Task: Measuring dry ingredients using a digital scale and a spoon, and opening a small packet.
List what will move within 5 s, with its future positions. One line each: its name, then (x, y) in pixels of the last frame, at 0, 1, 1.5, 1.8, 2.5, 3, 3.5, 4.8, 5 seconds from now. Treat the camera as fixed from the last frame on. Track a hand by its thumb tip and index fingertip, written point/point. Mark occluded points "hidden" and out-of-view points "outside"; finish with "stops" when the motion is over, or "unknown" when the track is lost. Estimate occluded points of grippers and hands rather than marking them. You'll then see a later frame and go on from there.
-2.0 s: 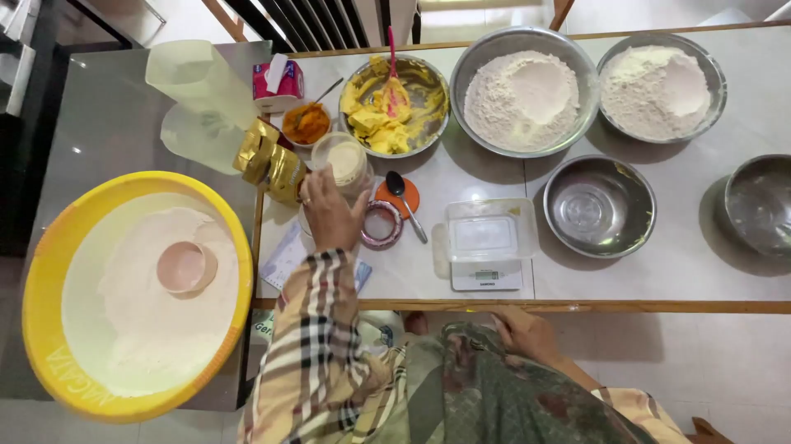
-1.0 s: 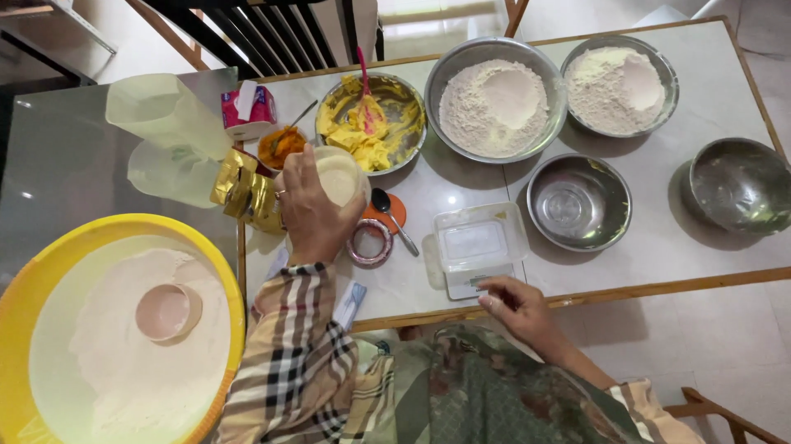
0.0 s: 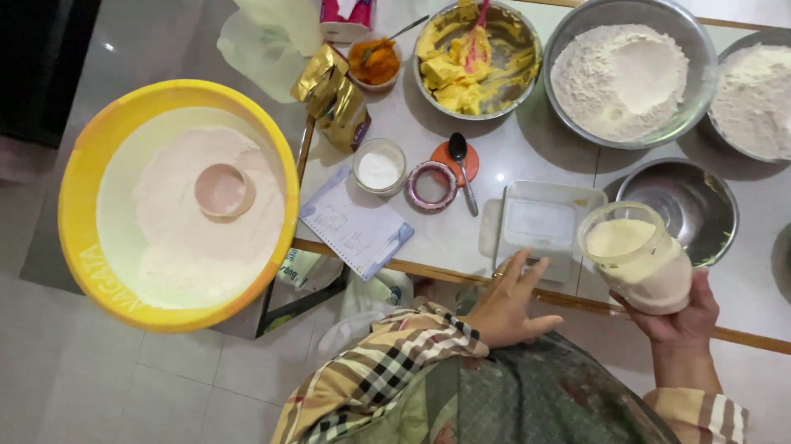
tall clear jar of cream-colored granules: (637, 257) (621, 251) (628, 249) (626, 246) (640, 252) stops
left hand: (558, 321)/(548, 260) (532, 316)/(531, 286) (532, 323)/(535, 297) (532, 324)/(527, 303) stops
right hand: (701, 271)/(660, 238) (683, 260)/(642, 228) (691, 252)/(656, 233) (689, 249)/(660, 231) (686, 248)/(687, 242) (689, 249)/(687, 241) stops

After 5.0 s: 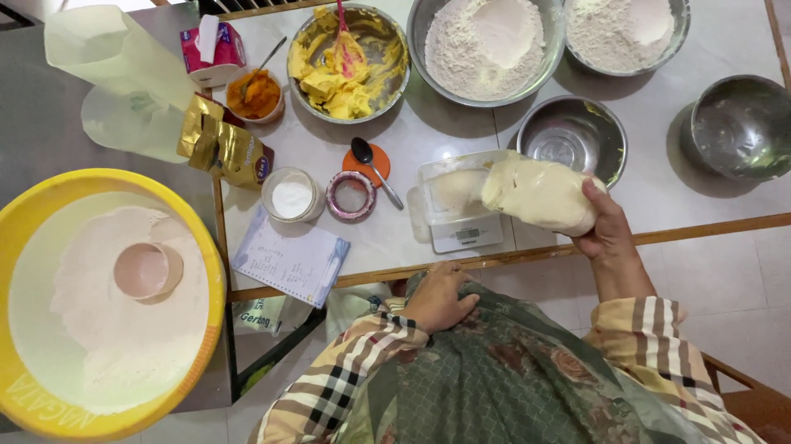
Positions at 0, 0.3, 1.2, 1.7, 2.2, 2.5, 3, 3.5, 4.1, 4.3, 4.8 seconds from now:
tall clear jar of cream-colored granules: (541, 195) (543, 195) (550, 194) (545, 195) (542, 194) (547, 195) (547, 193) (547, 191) (390, 251) (372, 262) (350, 243)
left hand: (475, 298)/(469, 280) (477, 298)/(470, 280) (477, 298)/(470, 281) (476, 299)/(469, 281) (475, 297)/(469, 281) (476, 297)/(470, 279) (475, 298)/(469, 279) (477, 293)/(471, 269) (422, 291)/(345, 232) (401, 299)/(321, 239) (378, 257)/(324, 234)
right hand: (582, 179)/(578, 169) (586, 180)/(589, 171) (607, 179)/(572, 173) (596, 180)/(568, 176) (584, 180)/(573, 171) (601, 184)/(568, 177) (601, 182)/(569, 173) (604, 182)/(566, 175) (417, 227)/(382, 245) (381, 233)/(358, 251) (390, 223)/(382, 207)

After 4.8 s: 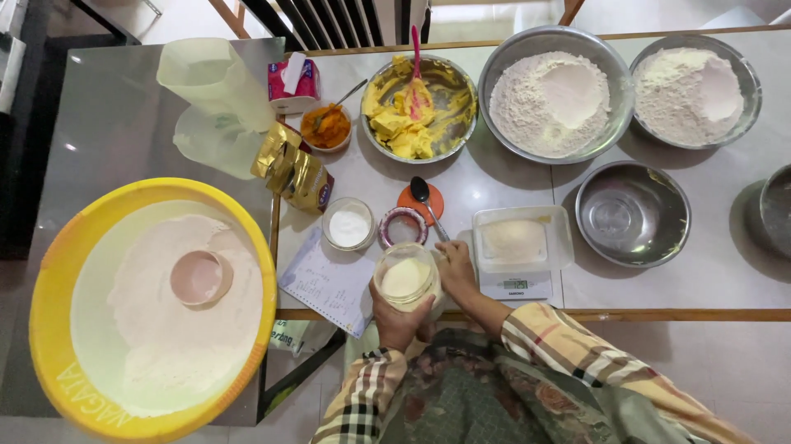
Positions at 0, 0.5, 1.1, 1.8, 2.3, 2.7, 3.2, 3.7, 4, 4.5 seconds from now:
tall clear jar of cream-colored granules: (407, 280) (408, 288) (436, 281) (442, 281) stops
metal spoon: (430, 210) (424, 211) (569, 247) (546, 254) (560, 251) (562, 253) (572, 254) (572, 252) (572, 252) (555, 257)
left hand: (433, 298)/(381, 268) (436, 307)/(382, 274) (461, 305)/(411, 264) (465, 306)/(417, 264) (466, 298)/(418, 257) stops
right hand: (442, 263)/(435, 246) (423, 238)/(423, 235) (591, 276)/(573, 273) (572, 276)/(557, 273) (596, 278)/(580, 275) (596, 280)/(580, 277) (605, 283)/(586, 278) (605, 282)/(585, 280) (604, 281)/(584, 278) (575, 276)/(562, 283)

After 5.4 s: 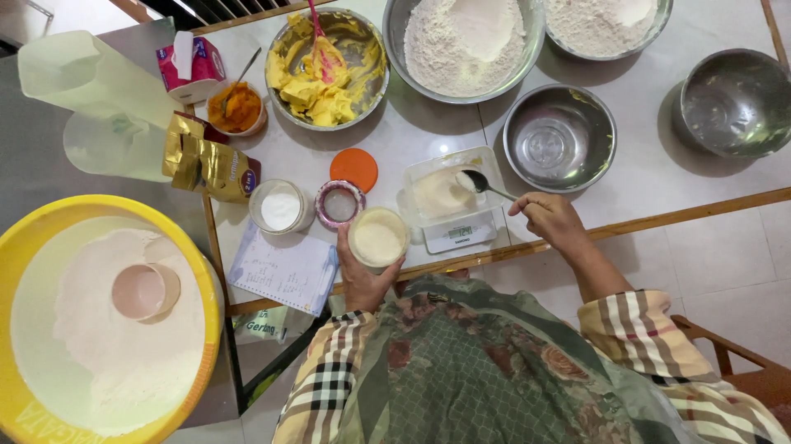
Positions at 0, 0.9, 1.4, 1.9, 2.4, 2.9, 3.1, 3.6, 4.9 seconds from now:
tall clear jar of cream-colored granules: (378, 239) (378, 240) (378, 239) (378, 240) (376, 239) (377, 239) (377, 238) (378, 239) (253, 131)
metal spoon: (496, 190) (496, 190) (439, 216) (485, 192) (486, 199) (494, 195) (494, 194) (494, 194) (449, 190)
left hand: (403, 259)/(338, 224) (404, 260)/(341, 223) (404, 262)/(343, 225) (403, 264)/(340, 224) (403, 262)/(342, 224) (403, 262)/(342, 225) (403, 261)/(342, 224) (404, 261)/(342, 224) (280, 131)/(184, 116)
right hand: (530, 213)/(512, 215) (530, 213)/(511, 214) (489, 240)/(470, 247) (510, 216)/(504, 222) (516, 218)/(502, 225) (529, 219)/(510, 221) (530, 219)/(511, 221) (529, 218)/(511, 221) (488, 222)/(467, 225)

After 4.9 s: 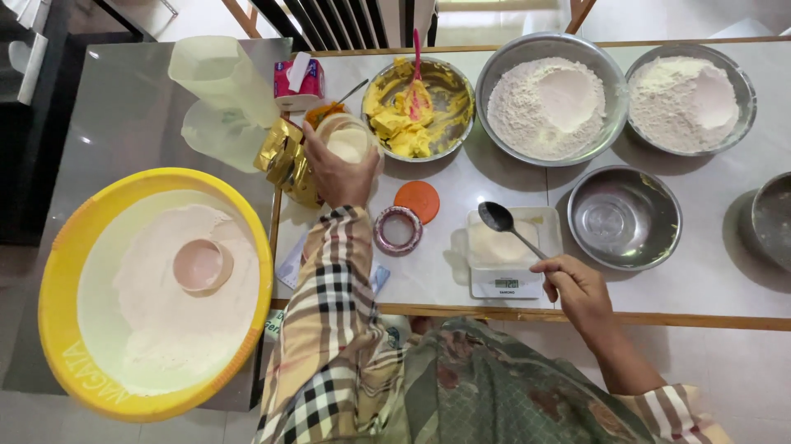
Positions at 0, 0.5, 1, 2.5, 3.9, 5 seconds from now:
tall clear jar of cream-colored granules: (347, 146) (345, 163) stops
metal spoon: (520, 237) (435, 215) (354, 211) (523, 249) (543, 250) (518, 253)
small glass jar of white powder: hidden hidden (344, 216) (418, 257) (430, 272) (435, 277)
left hand: (375, 151)/(304, 121) (375, 174)/(315, 145) (341, 235)/(316, 218) (408, 281)/(384, 244) (420, 294)/(395, 256) (425, 298)/(401, 260)
right hand: (553, 275)/(532, 273) (457, 237)/(447, 236) (365, 227)/(363, 229) (556, 256)/(546, 255) (579, 270)/(566, 262) (543, 254)/(535, 254)

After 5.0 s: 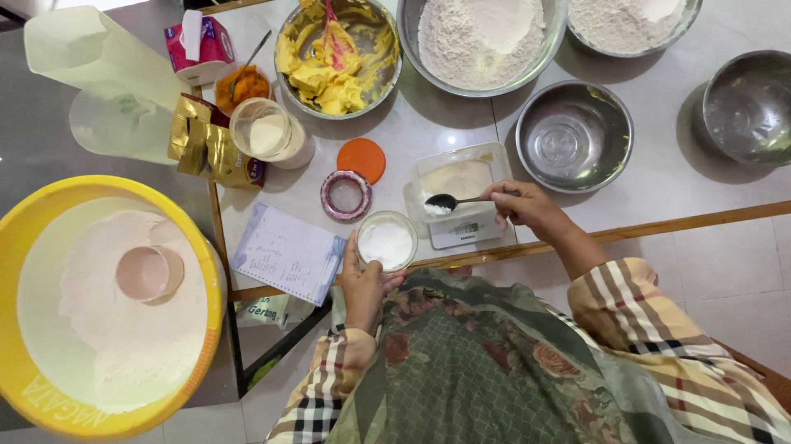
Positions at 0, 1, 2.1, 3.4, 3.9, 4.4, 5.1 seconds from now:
metal spoon: (470, 200) (434, 242) (476, 195) (428, 238) (463, 207) (463, 202) (478, 194)
right hand: (495, 196)/(488, 197) (474, 268)/(454, 257) (506, 200)/(493, 197) (461, 269)/(448, 260) (480, 218)/(470, 213) (485, 203)/(474, 205) (505, 195)/(494, 194)

